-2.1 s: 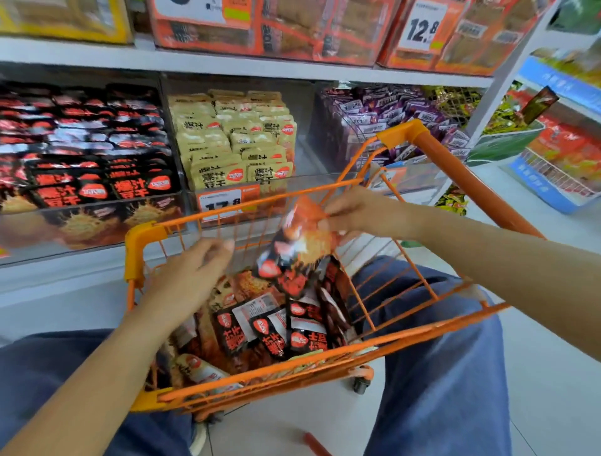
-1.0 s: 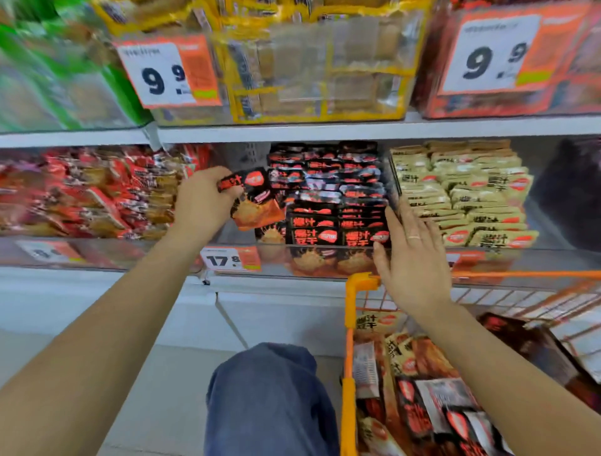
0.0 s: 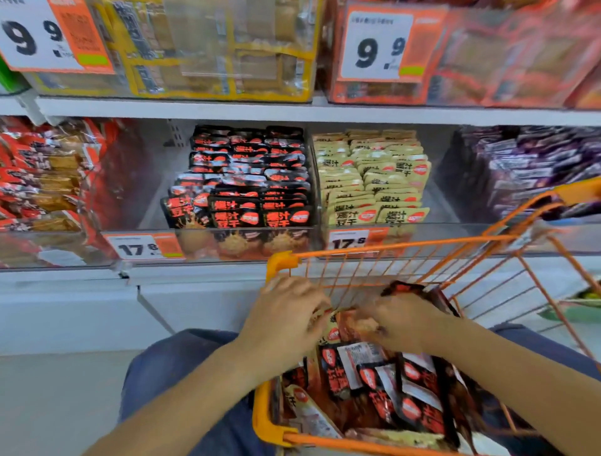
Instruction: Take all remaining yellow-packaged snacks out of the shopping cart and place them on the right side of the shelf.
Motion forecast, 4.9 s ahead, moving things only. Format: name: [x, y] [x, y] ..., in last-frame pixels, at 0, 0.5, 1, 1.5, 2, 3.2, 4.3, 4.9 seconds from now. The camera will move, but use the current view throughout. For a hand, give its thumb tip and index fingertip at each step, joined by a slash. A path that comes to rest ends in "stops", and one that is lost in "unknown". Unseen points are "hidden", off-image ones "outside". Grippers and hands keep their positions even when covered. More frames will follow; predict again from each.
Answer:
black and orange snack packet: [355, 365] [356, 316] [286, 257] [150, 182] [195, 219] stops
yellow snack packet: hidden [363, 393] [363, 393] [363, 393] [363, 393] [351, 320] [429, 178] [416, 180]
left hand: [334, 310]/[334, 303] [323, 287]/[332, 276] [286, 247]/[291, 249] [147, 186]/[142, 174] [189, 224]/[158, 219] [318, 272]/[323, 263] [366, 225]/[353, 205] [367, 224]/[356, 201]
right hand: [360, 326]/[356, 315] [352, 295]/[362, 298] [329, 211]/[308, 237] [291, 244]/[302, 222] [293, 244]/[302, 217] [357, 290]/[360, 298] [426, 181]/[426, 181] [424, 177]/[440, 171]

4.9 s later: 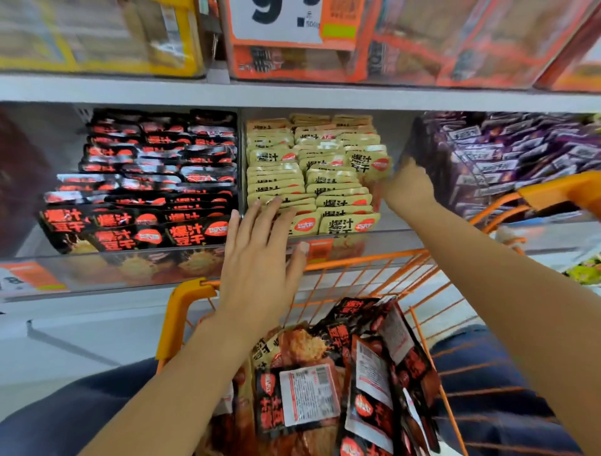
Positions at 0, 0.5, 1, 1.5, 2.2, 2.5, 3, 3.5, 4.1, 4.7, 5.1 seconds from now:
black and orange snack packet: [373, 376] [372, 390] [335, 296] [276, 287] [86, 228] [84, 241] [41, 260] [41, 260] [41, 260] hidden hidden
black and orange snack packet: [302, 396] [302, 396] [302, 396] [302, 396] [302, 396] [302, 396] [297, 395] [266, 359] outside [70, 248] [59, 258]
left hand: [302, 238]/[291, 208] [332, 249]/[323, 195] [334, 327]/[309, 247] [268, 276]/[274, 262] [78, 238]/[67, 221] [73, 250]/[29, 251] [237, 360]/[239, 315] [167, 326]/[181, 289] outside [35, 226]/[22, 206] [260, 337]/[262, 326]
right hand: [379, 172]/[397, 164] [369, 386]/[336, 383] [353, 278]/[364, 287] [269, 284]/[268, 269] [221, 260]/[240, 215] [216, 261]/[232, 206] [305, 416]/[274, 354] [261, 344]/[255, 344] [225, 254]/[253, 198] [225, 255]/[246, 196] [338, 290]/[336, 287]

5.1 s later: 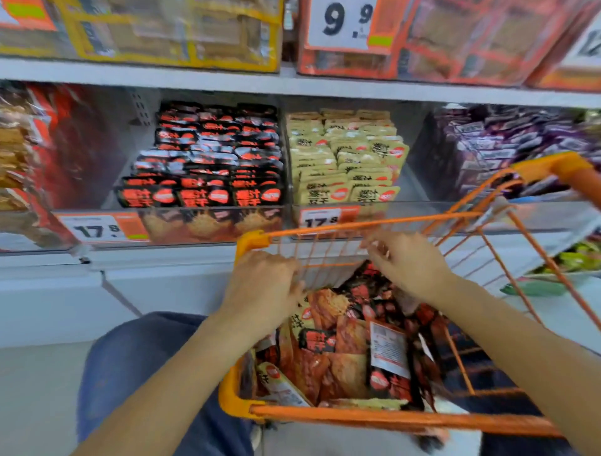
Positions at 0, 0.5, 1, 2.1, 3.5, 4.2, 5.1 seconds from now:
black and orange snack packet: hidden [425, 341] [283, 266] [145, 197] [154, 210] stops
black and orange snack packet: [390, 355] [390, 355] [390, 355] hidden [383, 356] [285, 251] [116, 135]
left hand: [307, 272]/[306, 268] [308, 276]/[298, 268] [285, 238]/[287, 234] [133, 174]/[134, 165] [289, 250]/[301, 247] [293, 261]/[293, 235] [106, 126]/[96, 116]
right hand: [366, 243]/[363, 243] [397, 308]/[415, 316] [292, 240]/[293, 251] [270, 218]/[288, 186] [376, 364]/[363, 311] [284, 251]/[271, 262] [256, 149]/[283, 119]

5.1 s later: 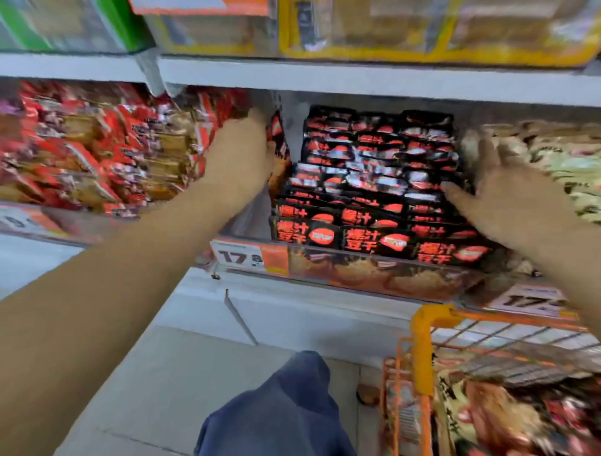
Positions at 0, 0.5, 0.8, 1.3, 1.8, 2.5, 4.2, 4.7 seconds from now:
black and orange snack packet: [277, 150] [282, 141] [285, 136] [289, 129] [323, 142] stops
black and orange snack packet: hidden hidden hidden hidden [532, 448] [504, 432] hidden hidden
right hand: [443, 179]/[488, 137] [448, 180]/[484, 131] [450, 180]/[484, 132] [453, 172]/[485, 126] [523, 405]/[512, 399] [510, 394]/[531, 438] [455, 178]/[457, 174] [453, 181]/[454, 176]

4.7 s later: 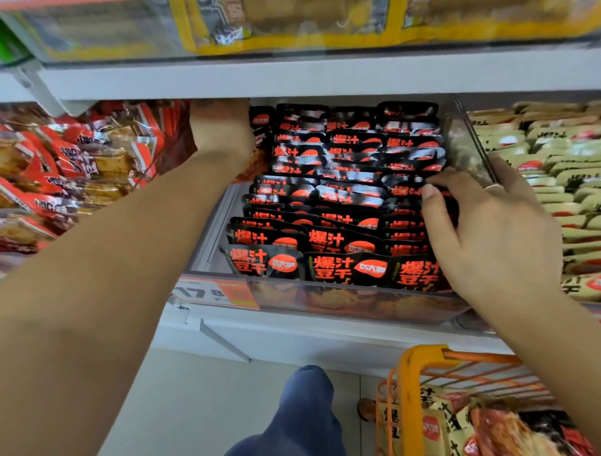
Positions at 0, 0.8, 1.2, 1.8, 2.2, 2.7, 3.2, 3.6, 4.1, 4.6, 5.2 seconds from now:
yellow snack packet: [432, 433] [432, 433] [432, 433] [432, 433] outside [599, 362] outside outside outside stops
right hand: [437, 188]/[439, 179] [440, 192]/[437, 188] [442, 192]/[439, 189] [566, 279]/[503, 257] outside outside outside outside outside outside outside

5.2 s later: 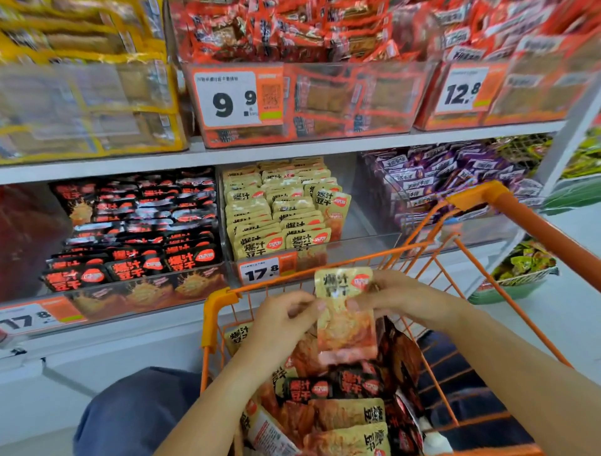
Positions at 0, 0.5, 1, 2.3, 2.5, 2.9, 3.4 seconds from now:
yellow snack packet: [346, 315] [349, 203] [331, 212] [325, 204] stops
black and orange snack packet: hidden [356, 299] [356, 299] [319, 311] [287, 288] outside [62, 222]
left hand: [326, 301]/[328, 310] [292, 243]/[281, 228] [288, 242]/[282, 225] [291, 240]/[286, 221] [282, 261]/[279, 235] outside [43, 216]/[40, 214]
right hand: [346, 305]/[334, 292] [347, 200]/[351, 197] [331, 235]/[335, 231] [329, 302]/[328, 296] [281, 255]/[273, 253] [195, 223]/[210, 196] [193, 211]/[216, 197]

